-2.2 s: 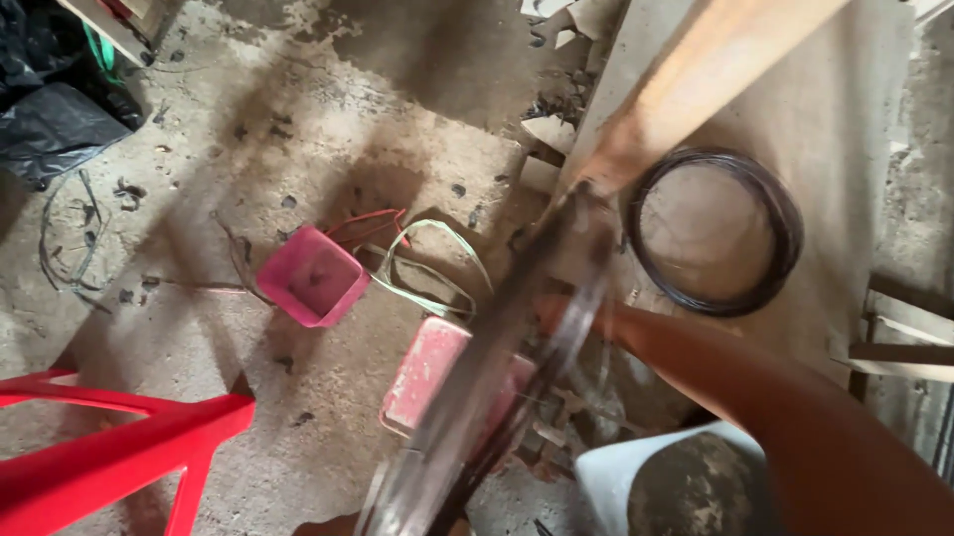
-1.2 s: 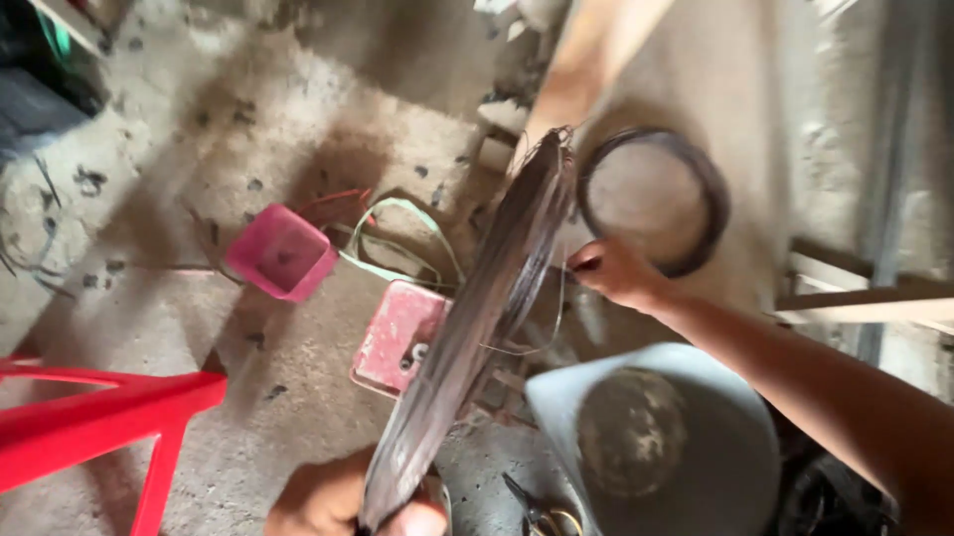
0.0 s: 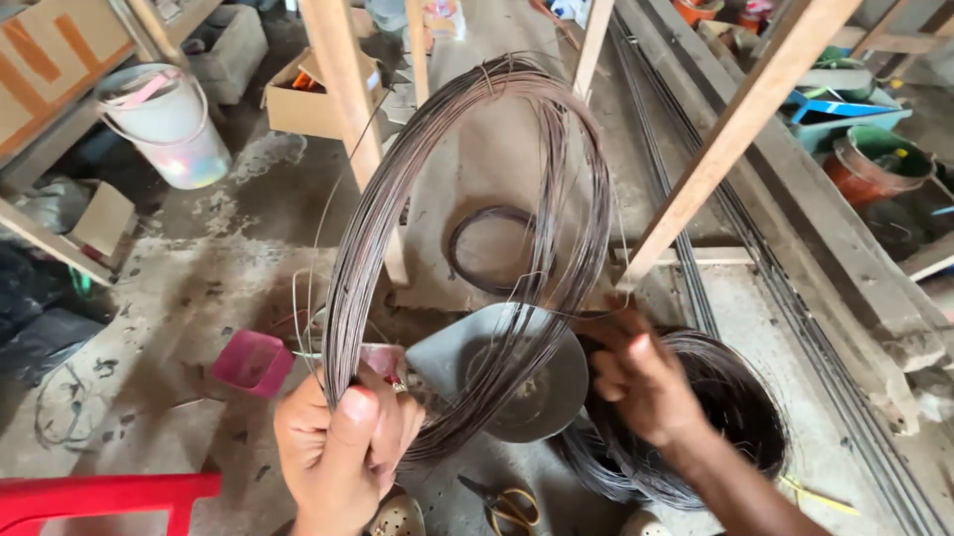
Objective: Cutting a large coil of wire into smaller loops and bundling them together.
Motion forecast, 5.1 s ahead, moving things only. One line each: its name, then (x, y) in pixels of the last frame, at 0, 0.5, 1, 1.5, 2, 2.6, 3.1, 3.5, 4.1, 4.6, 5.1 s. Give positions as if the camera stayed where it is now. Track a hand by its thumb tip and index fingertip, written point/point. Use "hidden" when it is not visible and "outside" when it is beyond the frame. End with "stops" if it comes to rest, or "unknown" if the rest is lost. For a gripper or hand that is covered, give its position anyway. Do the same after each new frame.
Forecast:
loop bundle of dark wire: (465, 261) (449, 289) (513, 285) (562, 289) (560, 282) (532, 300) (580, 305) (530, 278) (563, 287) (585, 312) (579, 311)
left hand: (359, 399)/(401, 379) (317, 345)/(347, 384) (383, 323)/(421, 320) (407, 315)/(452, 313) (597, 492)/(545, 329) (605, 436)/(594, 406) (598, 413)/(568, 400) (494, 367)/(532, 390) (525, 388)/(532, 381) (540, 398)/(524, 394) (555, 372)/(536, 364)
right hand: (639, 341)/(603, 298) (587, 332)/(543, 313) (641, 300)/(619, 301) (680, 327)/(650, 342) (658, 345)/(641, 360) (609, 354)/(620, 368) (607, 314)/(596, 321) (595, 329)/(572, 301) (608, 329)/(542, 328) (596, 327)/(552, 323) (571, 305)/(547, 311)

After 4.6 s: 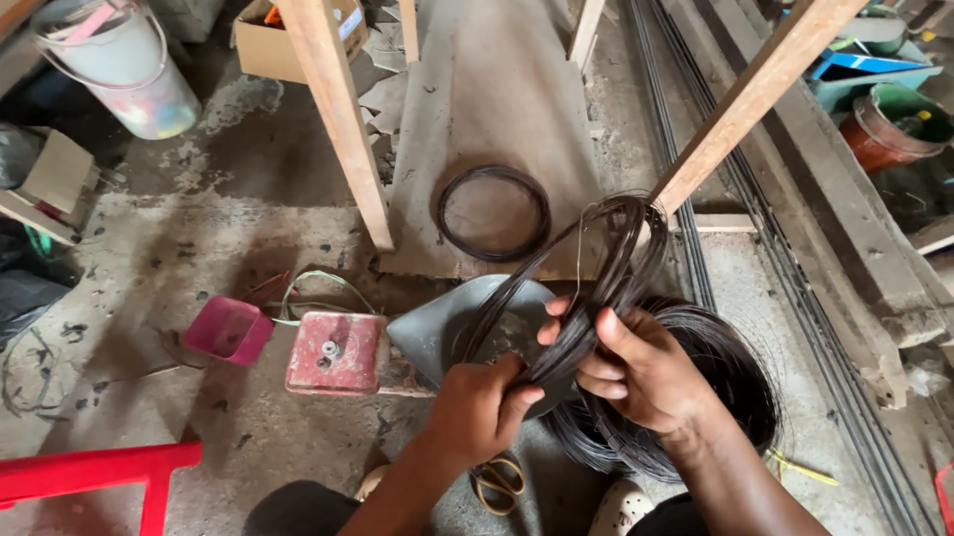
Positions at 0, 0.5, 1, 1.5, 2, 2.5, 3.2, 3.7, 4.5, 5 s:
loop bundle of dark wire: (589, 298) (582, 296) (571, 286) (562, 280) (556, 279) (564, 324) (583, 345) (579, 346) (571, 352) (573, 354)
left hand: (536, 390)/(519, 381) (554, 363)/(533, 352) (533, 301)/(528, 298) (539, 303)/(529, 299) (528, 312)/(510, 330) (544, 338)/(535, 331) (563, 368)/(548, 359) (563, 369)/(541, 371) (563, 369)/(547, 354) (553, 364)/(541, 338)
right hand: (601, 317)/(552, 309) (574, 288)/(547, 294) (554, 273)/(558, 327) (553, 277)/(540, 314) (567, 367)/(563, 350) (578, 352)/(575, 331) (568, 308)/(559, 305) (570, 311)/(549, 281) (571, 367)/(552, 322) (582, 383)/(586, 313)

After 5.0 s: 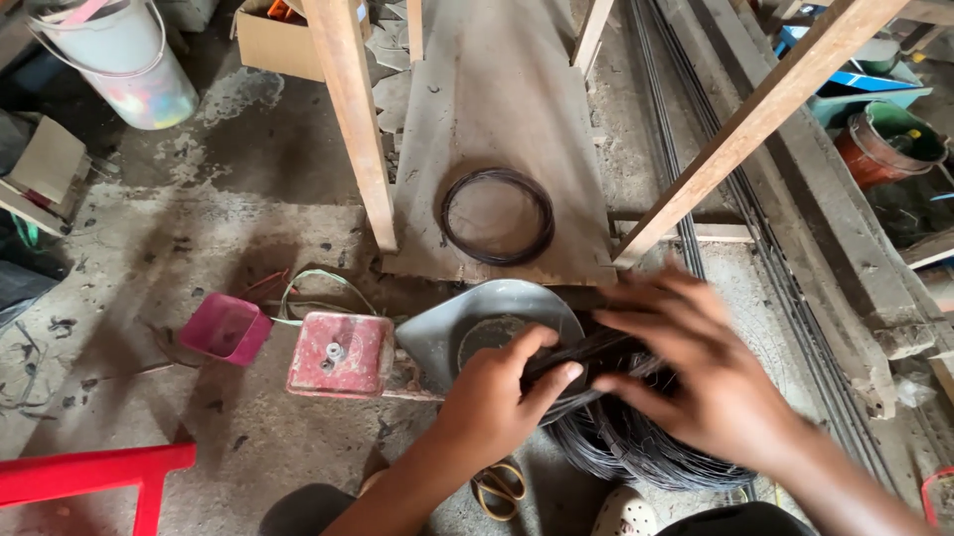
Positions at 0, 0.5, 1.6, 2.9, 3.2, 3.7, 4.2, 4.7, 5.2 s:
loop bundle of dark wire: (593, 362) (599, 333) (590, 368) (582, 371) (598, 372) (594, 384) stops
left hand: (575, 372)/(560, 345) (564, 361)/(549, 336) (577, 382)/(566, 352) (572, 382)/(574, 347) (542, 398)/(582, 359) (574, 372)/(571, 392) (580, 394)/(544, 380) (562, 383)/(554, 345) (577, 396)/(571, 337)
right hand: (604, 392)/(611, 322) (585, 362)/(582, 367) (602, 383)/(598, 340) (602, 367)/(590, 324) (608, 365)/(601, 323) (609, 368)/(582, 337) stops

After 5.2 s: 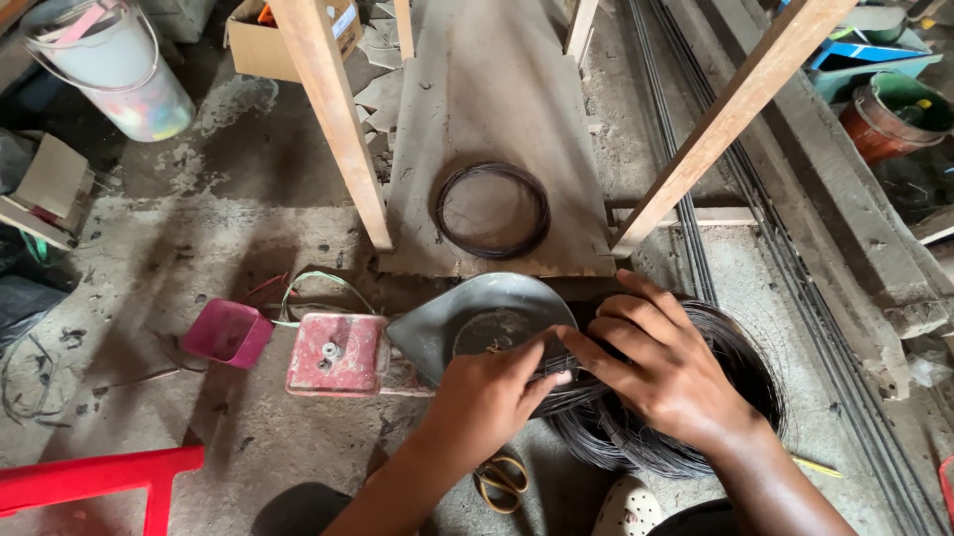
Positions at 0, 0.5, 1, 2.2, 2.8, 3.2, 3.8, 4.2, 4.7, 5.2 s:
loop bundle of dark wire: (574, 384) (574, 390) (577, 384) (568, 385) (573, 391) (572, 388) (581, 305) (554, 275) (534, 292) (537, 302)
left hand: (563, 390)/(555, 330) (556, 365)/(553, 397) (553, 363)/(536, 418) (550, 374)/(543, 411) (551, 387)/(536, 404) (554, 377)/(540, 387) (322, 293)/(414, 268) (443, 316)/(437, 290) (372, 274)/(445, 284) (372, 292)/(480, 316)
right hand: (589, 361)/(563, 330) (579, 360)/(559, 337) (588, 357)/(562, 329) (579, 364)/(552, 341) (591, 374)/(559, 350) (596, 362)/(565, 338) (720, 264)/(736, 244) (674, 242)/(676, 244) (633, 262)/(638, 263) (638, 256)/(630, 255)

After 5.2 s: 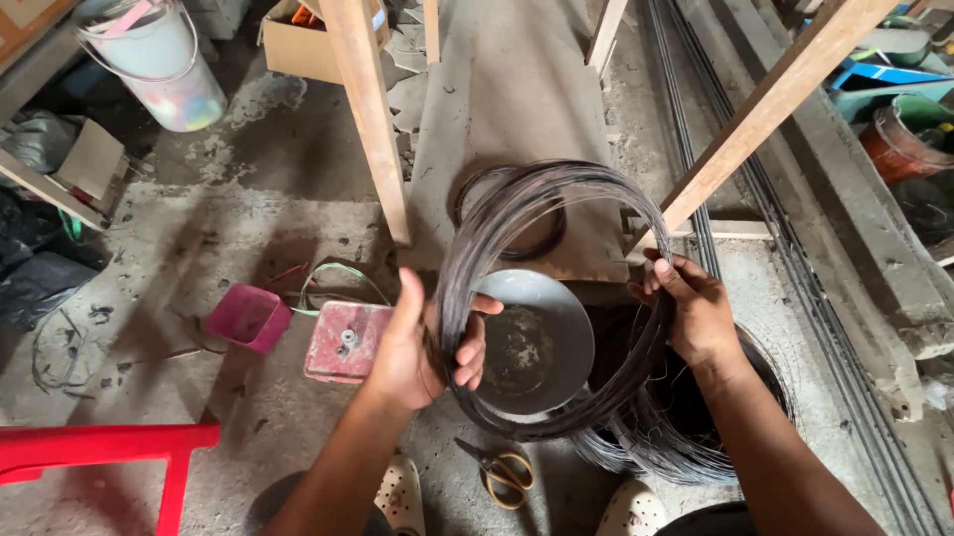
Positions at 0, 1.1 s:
left hand: (400, 277)/(500, 306) (547, 327)/(549, 359)
right hand: (654, 259)/(646, 259) (573, 336)/(571, 327)

